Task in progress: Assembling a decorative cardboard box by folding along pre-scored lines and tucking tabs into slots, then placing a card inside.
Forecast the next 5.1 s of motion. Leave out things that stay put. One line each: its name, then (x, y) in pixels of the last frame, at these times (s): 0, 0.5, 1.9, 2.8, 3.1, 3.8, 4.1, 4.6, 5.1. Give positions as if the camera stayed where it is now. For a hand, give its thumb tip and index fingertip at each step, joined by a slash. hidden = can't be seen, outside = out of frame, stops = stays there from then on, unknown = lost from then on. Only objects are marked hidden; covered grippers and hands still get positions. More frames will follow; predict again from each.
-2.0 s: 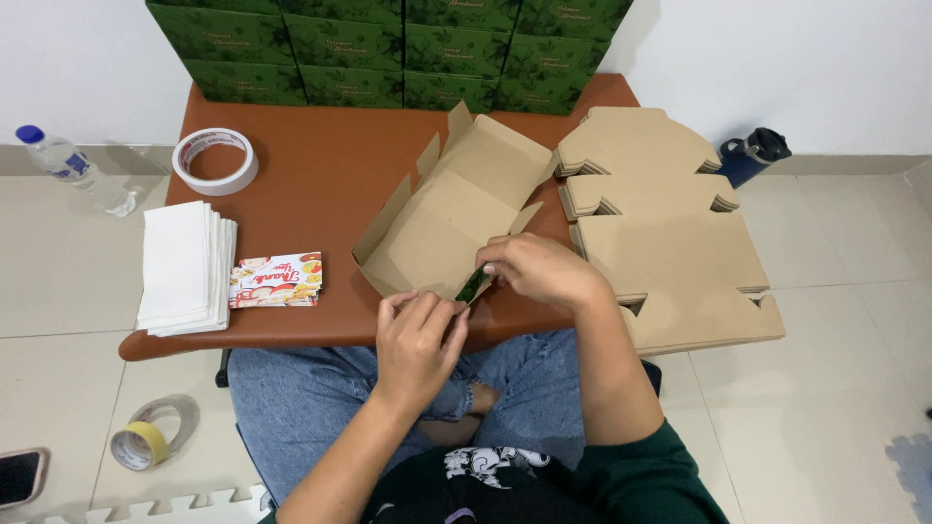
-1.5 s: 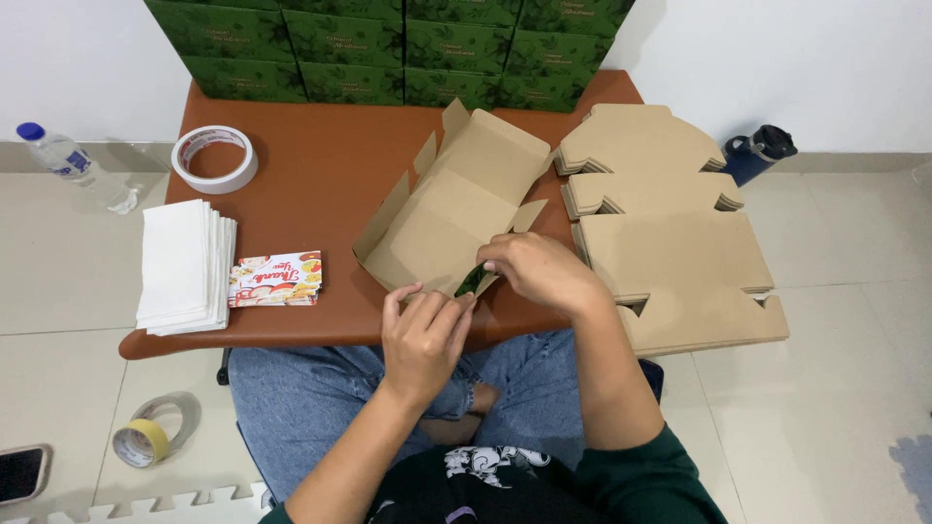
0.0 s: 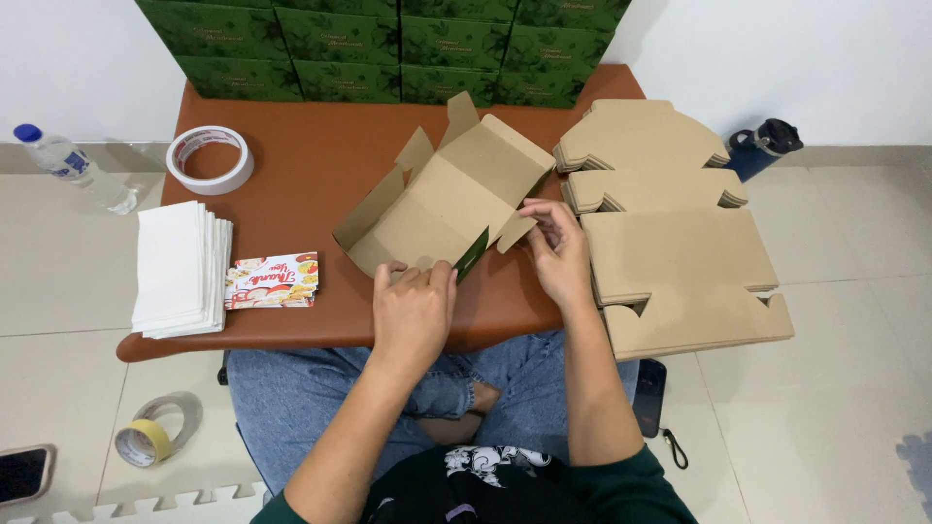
green and brown decorative cardboard box: (441, 204) (441, 206) (441, 210) (449, 203) (452, 205) (450, 206) (453, 203) (457, 204) (449, 227)
left hand: (452, 270)/(445, 278) (453, 271)/(446, 281) (463, 291)/(450, 279) (424, 281)/(445, 261) (444, 270)/(447, 272) (457, 254)/(455, 262) (456, 252)/(456, 262) (463, 272)/(462, 243) (466, 306)/(457, 273)
right hand: (528, 227)/(519, 214) (493, 236)/(490, 235) (498, 251)/(483, 260) (497, 279)/(490, 263) (503, 263)/(491, 259) (500, 263)/(494, 268) (500, 264)/(492, 268) (467, 281)/(457, 258) (528, 263)/(494, 250)

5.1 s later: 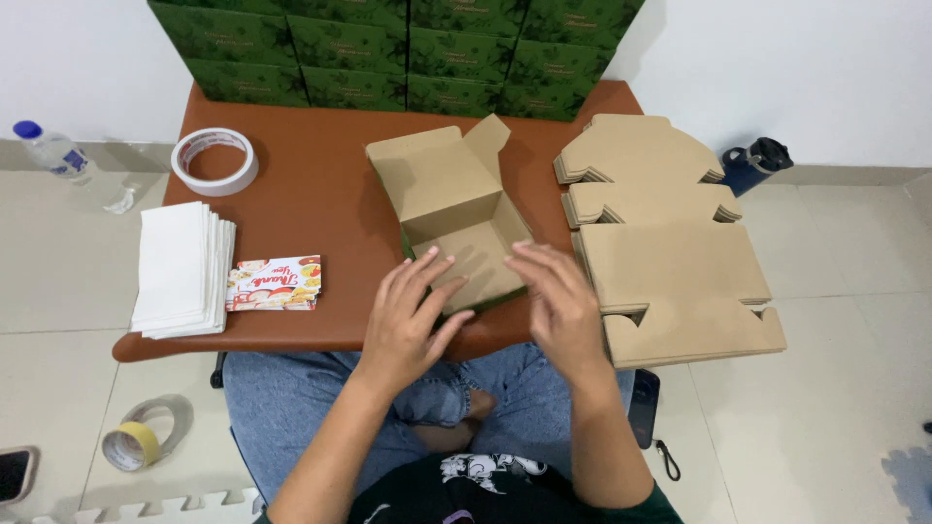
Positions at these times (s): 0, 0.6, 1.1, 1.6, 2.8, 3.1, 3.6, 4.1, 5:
Thank You card: (277, 281) (277, 281) (277, 281) (265, 269) (461, 268) (468, 245) (457, 256) stops
left hand: (473, 311)/(465, 279) (445, 305)/(440, 277) (298, 321)/(283, 293) (296, 318)/(282, 291) (415, 270)/(411, 275) (433, 243)/(424, 242) (420, 244)/(423, 234) (425, 158)/(415, 158) (412, 139)/(393, 105)
right hand: (537, 271)/(504, 258) (517, 292)/(511, 283) (307, 288)/(288, 264) (298, 268)/(299, 255) (498, 263)/(502, 245) (502, 251)/(497, 235) (484, 237)/(478, 241) (524, 158)/(527, 165) (530, 133)/(539, 111)

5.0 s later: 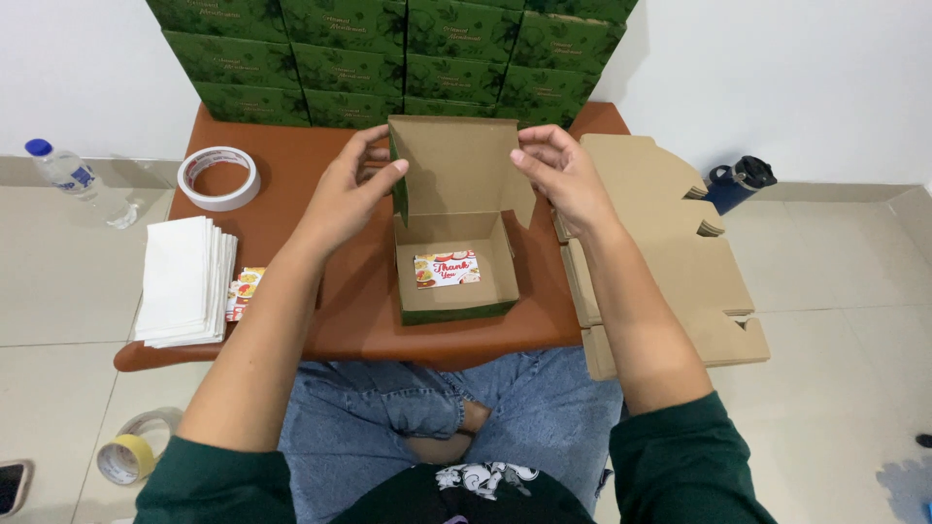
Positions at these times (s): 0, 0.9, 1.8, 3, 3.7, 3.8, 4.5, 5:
green and brown decorative cardboard box: (456, 240) (456, 273) (456, 274) (454, 261) outside outside outside outside
left hand: (404, 164)/(386, 133) (407, 312)/(417, 263) (426, 313)/(432, 291) (404, 328)/(393, 288) (589, 32)/outside (589, 3)/outside outside outside
right hand: (515, 157)/(524, 137) (502, 305)/(512, 258) (509, 307)/(505, 287) (506, 312)/(516, 279) (693, 54)/outside (692, 24)/outside outside outside

